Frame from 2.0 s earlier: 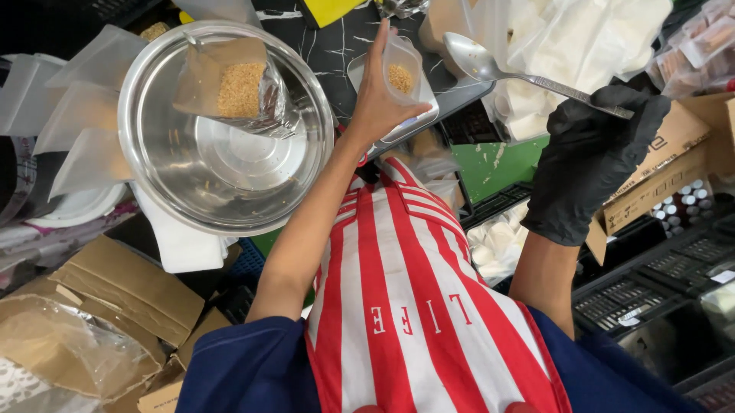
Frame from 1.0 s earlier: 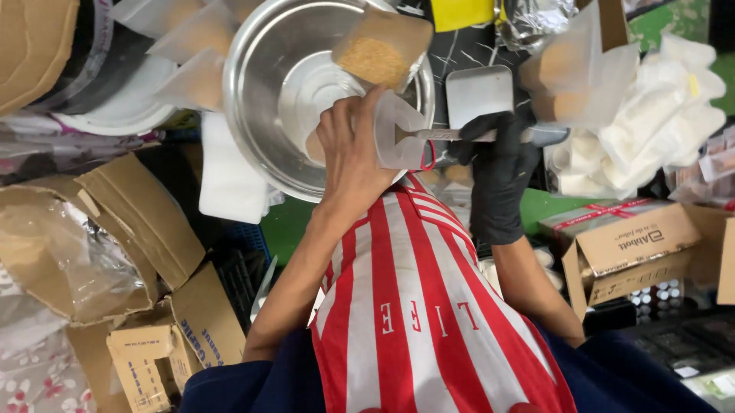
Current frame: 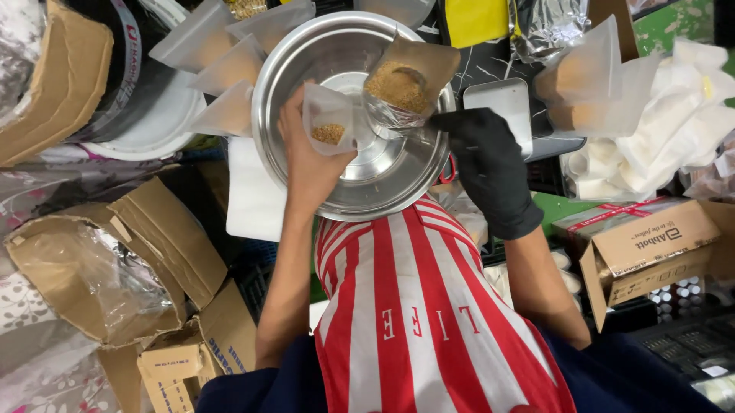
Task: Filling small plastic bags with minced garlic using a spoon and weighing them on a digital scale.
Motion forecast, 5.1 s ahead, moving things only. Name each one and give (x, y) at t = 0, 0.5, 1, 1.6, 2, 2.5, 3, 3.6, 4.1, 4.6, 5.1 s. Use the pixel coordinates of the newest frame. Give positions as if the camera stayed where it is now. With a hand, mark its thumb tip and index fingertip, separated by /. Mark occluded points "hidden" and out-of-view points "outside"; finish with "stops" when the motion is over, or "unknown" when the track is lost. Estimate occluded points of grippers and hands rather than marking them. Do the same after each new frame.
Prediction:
metal spoon: (434, 112) (608, 90) (688, 140) (666, 140) (671, 164) (685, 195) (431, 89) (420, 82) (473, 113) (452, 156) (688, 201)
small frosted bag of garlic: (328, 120) (494, 148) (544, 110) (539, 113) (541, 114) (512, 166) (368, 201) (346, 170) (351, 122) (377, 125) (528, 134)
left hand: (355, 148)/(310, 85) (500, 192)/(501, 108) (522, 168)/(515, 79) (497, 182)/(480, 131) (552, 166)/(534, 73) (524, 187)/(525, 126) (400, 203)/(355, 163) (376, 180)/(335, 129) (380, 145)/(335, 84) (396, 148)/(367, 82) (535, 168)/(542, 94)
right hand: (457, 135)/(434, 125) (724, 119)/(667, 104) outside outside outside outside (430, 77)/(427, 84) (426, 75)/(421, 75) (538, 127)/(512, 123) (486, 208)/(463, 191) outside

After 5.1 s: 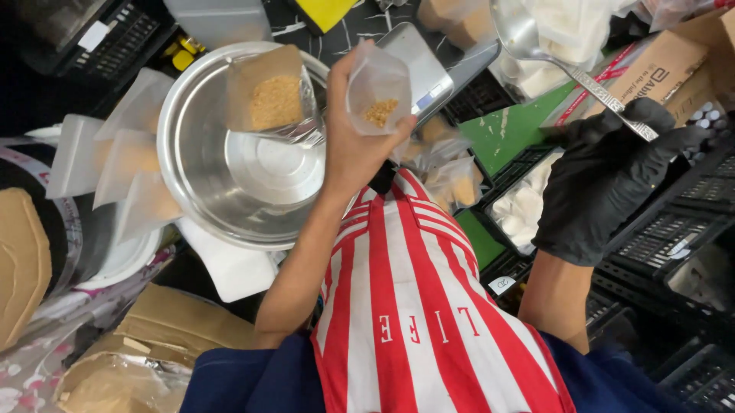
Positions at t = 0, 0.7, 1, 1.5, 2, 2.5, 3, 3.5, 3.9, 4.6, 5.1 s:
metal spoon: (568, 71) (585, 61) (587, 26) (569, 16) (588, 32) (590, 33) (590, 34) (589, 21) (610, 28) (585, 17) (542, 8)
small frosted bag of garlic: (378, 94) (431, 46) (427, 46) (427, 46) (436, 43) (436, 44) (386, 14) (336, 15) stops
sealed frosted bag of garlic: (442, 11) (442, 11) (442, 11) (442, 11) (442, 11) (442, 11) (442, 11) (442, 11) outside (420, 41) (408, 42)
left hand: (411, 118)/(366, 51) (465, 91)/(405, 4) (418, 113)/(401, 78) (394, 111)/(381, 86) (464, 87)/(399, 6) (469, 96)/(412, 6) (409, 36)/outside outside (485, 31)/outside (446, 71)/(429, 8) (377, 138)/(342, 112)
right hand: (686, 134)/(661, 113) (710, 79)/(642, 77) (697, 57)/(643, 34) (677, 28)/(637, 31) (698, 47)/(661, 51) (702, 51)/(666, 51) (698, 48)/(658, 54) (701, 35)/(661, 42) (722, 46)/(670, 55) (694, 28)/(659, 37) outside/(632, 1)

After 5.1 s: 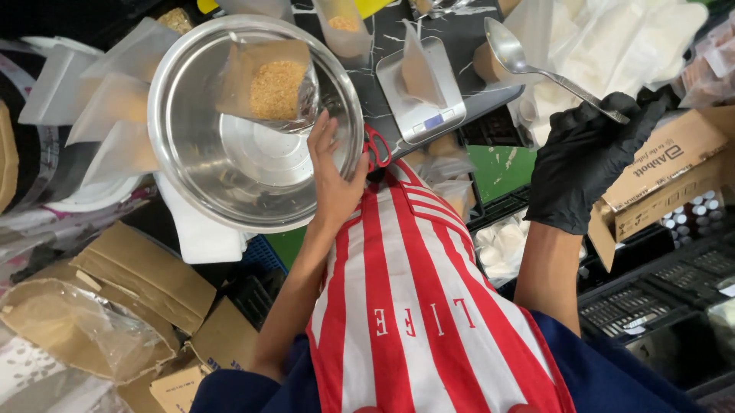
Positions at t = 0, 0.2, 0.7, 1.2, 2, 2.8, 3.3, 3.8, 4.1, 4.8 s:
metal spoon: (554, 77) (536, 66) (566, 79) (594, 91) (619, 117) (567, 146) (516, 174) (522, 162) (523, 154) (460, 15)
small frosted bag of garlic: (342, 25) (342, 25) (342, 25) (342, 25) (342, 25) (382, 43) (463, 183) (428, 198) (412, 190) (331, 17)
sealed frosted bag of garlic: (418, 67) (418, 67) (418, 67) (424, 53) (487, 31) (479, 24) stops
left hand: (363, 154)/(333, 121) (351, 157)/(335, 130) (401, 122)/(391, 87) (441, 60)/(421, 92) outside (380, 42)/(370, 33) (459, 163)/(446, 158) (435, 187)/(421, 186) (401, 188)/(385, 183) (212, 224)/(182, 257)
right hand: (657, 99)/(640, 99) (638, 90)/(605, 94) (663, 107)/(654, 100) (692, 137)/(659, 125) (710, 170)/(667, 158) (662, 138)/(605, 130) (461, 167)/(480, 178) (435, 196)/(439, 186) (445, 200)/(435, 195) (365, 3)/outside

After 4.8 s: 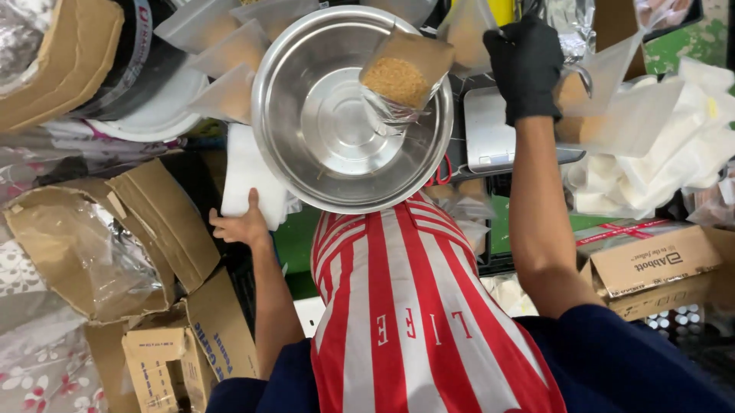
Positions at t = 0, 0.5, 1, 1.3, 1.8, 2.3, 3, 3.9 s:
metal spoon: (570, 71) (523, 103) (466, 142) (426, 169) (467, 159) (474, 146) (394, 204) (389, 194)
small frosted bag of garlic: (469, 34) (452, 21) (437, 15) stops
frosted zip pouch: (253, 174) (249, 183) (210, 213) (308, 211) (379, 195) (385, 213) (350, 175) (278, 130)
left hand: (253, 189)/(212, 212) (226, 210)/(208, 222) (191, 207)/(181, 203) (228, 181)/(211, 171) (371, 209)/(378, 177) (375, 252)/(347, 255) (354, 224)/(328, 236) (284, 183)/(296, 152)
right hand: (489, 34)/(497, 35) (462, 19)/(468, 19) (493, 2)/outside (389, 202)/(390, 173) (392, 220)/(405, 205) (377, 207)/(386, 181) (357, 214)/(356, 211) (330, 184)/(328, 161)

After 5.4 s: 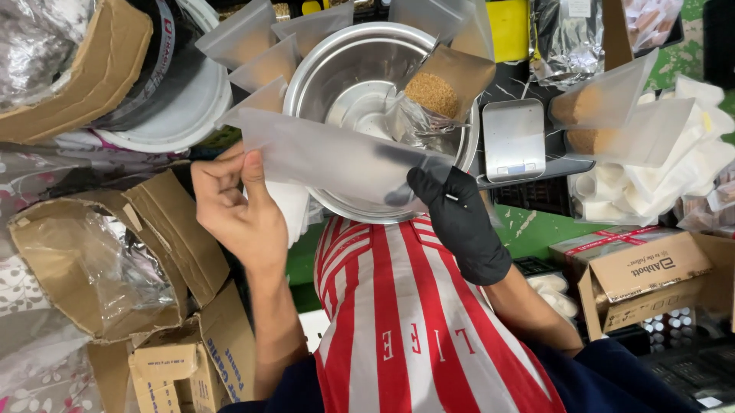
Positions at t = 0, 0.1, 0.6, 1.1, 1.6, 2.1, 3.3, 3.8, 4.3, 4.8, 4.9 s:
metal spoon: (450, 197) (453, 195) (422, 249) (435, 272) (512, 96) (474, 93) (511, 102) (494, 113) (470, 97) (505, 105) (508, 104)
frosted zip pouch: (342, 158) (342, 157) (338, 238) (364, 252) (378, 168) (395, 152) (389, 109) (384, 117) (395, 128) (381, 114) (384, 111)
left hand: (250, 149)/(247, 162) (240, 156)/(243, 165) (308, 250)/(296, 138) (393, 288)/(414, 232) (366, 123)/(335, 132) (380, 133)/(375, 115) (419, 146)/(378, 64) (413, 148)/(375, 81) (419, 155)/(383, 88) (413, 151)/(369, 77) (413, 151)/(369, 73)
right hand: (414, 171)/(405, 185) (401, 167)/(389, 178) (385, 241)/(393, 249) (414, 267)/(416, 263) (512, 80)/(513, 85) (480, 62)/(464, 83) (575, 62)/(532, 88) (517, 123)/(517, 115) (443, 88)/(444, 90) (539, 82)/(520, 93) (546, 82)/(526, 91)

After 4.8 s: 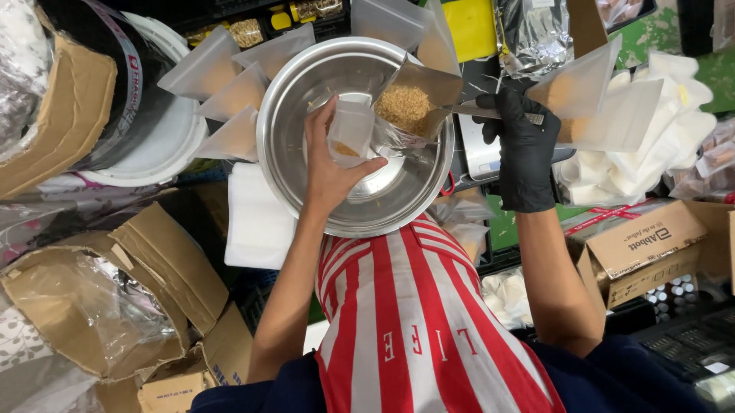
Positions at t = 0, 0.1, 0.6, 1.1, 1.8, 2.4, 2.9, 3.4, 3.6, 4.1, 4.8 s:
metal spoon: (471, 110) (473, 109) (493, 110) (462, 108) (458, 107) (482, 111) (415, 146) (463, 104) (418, 109) (467, 110) (497, 106)
frosted zip pouch: (350, 132) (352, 129) (360, 121) (361, 129) (374, 140) (356, 128) (377, 126) (367, 142) (375, 143) (374, 147) (369, 131)
left hand: (387, 164)/(334, 97) (387, 164)/(333, 94) (393, 153)/(340, 82) (390, 162)/(342, 97) (402, 172)/(356, 112) (391, 157)/(339, 91) (407, 158)/(360, 83) (394, 164)/(355, 106) (406, 173)/(367, 114) (405, 171)/(361, 111) (401, 157)/(348, 95)
right hand: (500, 86)/(484, 97) (507, 85)/(490, 94) (549, 83)/(522, 99) (479, 106)/(485, 118) (464, 76)/(461, 94) (522, 78)/(501, 94) (435, 153)/(429, 158) (465, 97)/(466, 105) (404, 117)/(409, 116) (500, 78)/(481, 96) (571, 78)/(529, 97)

